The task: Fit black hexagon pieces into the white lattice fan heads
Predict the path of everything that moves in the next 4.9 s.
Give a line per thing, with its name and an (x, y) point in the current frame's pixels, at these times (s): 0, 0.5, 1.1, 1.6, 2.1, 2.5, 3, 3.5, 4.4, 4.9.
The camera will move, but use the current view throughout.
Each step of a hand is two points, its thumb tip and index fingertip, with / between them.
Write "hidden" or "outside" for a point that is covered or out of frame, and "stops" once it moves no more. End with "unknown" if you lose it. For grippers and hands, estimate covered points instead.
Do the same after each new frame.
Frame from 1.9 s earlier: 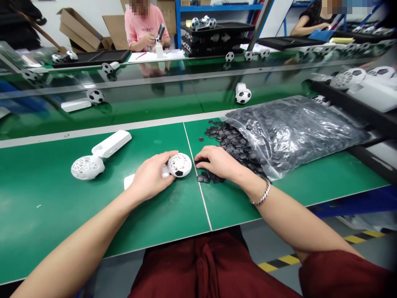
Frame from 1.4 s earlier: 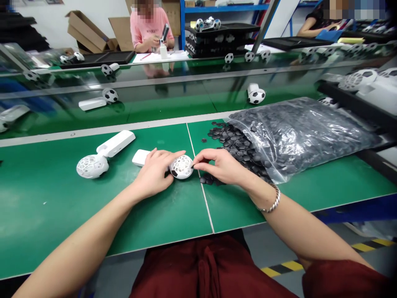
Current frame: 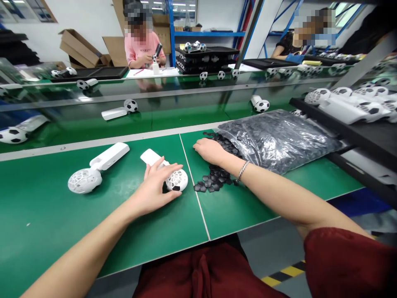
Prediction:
white handheld fan with lattice head: (167, 171) (165, 169) (167, 167) (170, 167) (177, 171) (178, 170) (167, 138) (136, 118) stops
white handheld fan with lattice head: (97, 169) (97, 169) (97, 169) (97, 169) (97, 169) (97, 169) (97, 169) (98, 167) (167, 170) (164, 171)
left hand: (181, 192)/(183, 168) (175, 192)/(181, 169) (179, 184)/(182, 172) (180, 189)/(178, 168) (170, 193)/(181, 173) (181, 183)/(181, 174) (167, 152)/(165, 142) (114, 162)/(109, 148) (185, 177)/(174, 159) (183, 175)/(177, 155)
right hand: (198, 149)/(196, 150) (185, 181)/(183, 182) (178, 180)/(184, 174) (198, 191)/(196, 188) (186, 181)/(182, 181) (182, 180)/(182, 181) (183, 172)/(185, 167) (208, 199)/(200, 187) (193, 166)/(190, 168) (184, 171)/(185, 167)

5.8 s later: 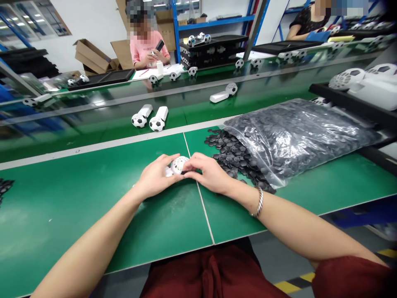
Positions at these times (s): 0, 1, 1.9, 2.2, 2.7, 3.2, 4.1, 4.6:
white handheld fan with lattice head: (167, 172) (165, 174) (168, 170) (169, 172) (169, 171) (165, 173) (149, 159) (147, 164)
left hand: (185, 175)/(180, 156) (186, 177)/(180, 157) (188, 177)/(182, 161) (188, 177)/(182, 161) (188, 177)/(181, 159) (171, 176)/(179, 159) (149, 163)/(161, 148) (151, 164)/(166, 152)
right hand: (186, 174)/(186, 171) (185, 175)/(184, 175) (186, 175)/(183, 160) (184, 174)/(184, 161) (186, 174)/(182, 160) (196, 158)/(195, 156) (195, 163)/(193, 163) (180, 166)/(179, 163)

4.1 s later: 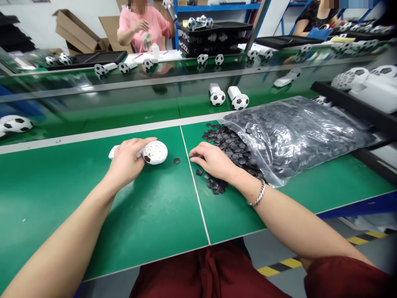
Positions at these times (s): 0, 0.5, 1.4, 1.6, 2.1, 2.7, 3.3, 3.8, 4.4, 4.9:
white handheld fan with lattice head: (141, 153) (144, 157) (155, 162) (156, 161) (155, 161) (163, 161) (167, 164) (167, 165) (169, 164) (174, 164)
small black hexagon piece: (177, 161) (177, 157) (176, 173) (175, 174) (173, 174) (167, 180) hidden hidden hidden hidden
left hand: (142, 157)/(156, 141) (143, 158)/(161, 145) (178, 182)/(174, 152) (179, 177)/(174, 154) (176, 174)/(173, 154) (176, 185)/(178, 159) (171, 189)/(181, 168) (175, 189)/(182, 169) (176, 188)/(179, 167) (169, 189)/(179, 167)
right hand: (192, 159)/(189, 158) (175, 161)/(174, 158) (177, 175)/(176, 176) (177, 173)/(178, 166) (174, 173)/(171, 158) (200, 177)/(199, 174) (185, 176)/(181, 174) (179, 185)/(179, 186) (184, 170)/(190, 168) (212, 153)/(213, 152)

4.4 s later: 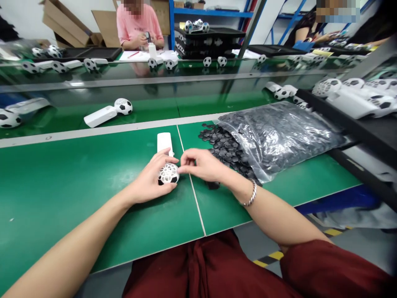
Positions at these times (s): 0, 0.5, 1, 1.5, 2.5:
white handheld fan with lattice head: (167, 161) (172, 160) (174, 161) stops
left hand: (174, 183)/(177, 163) (167, 185)/(176, 164) (172, 184)/(175, 164) (164, 178)/(170, 157) (171, 175)/(174, 160)
right hand: (181, 166)/(187, 165) (208, 151)/(209, 150) (198, 147)/(196, 146) (200, 145)/(196, 145) (170, 173)/(176, 171)

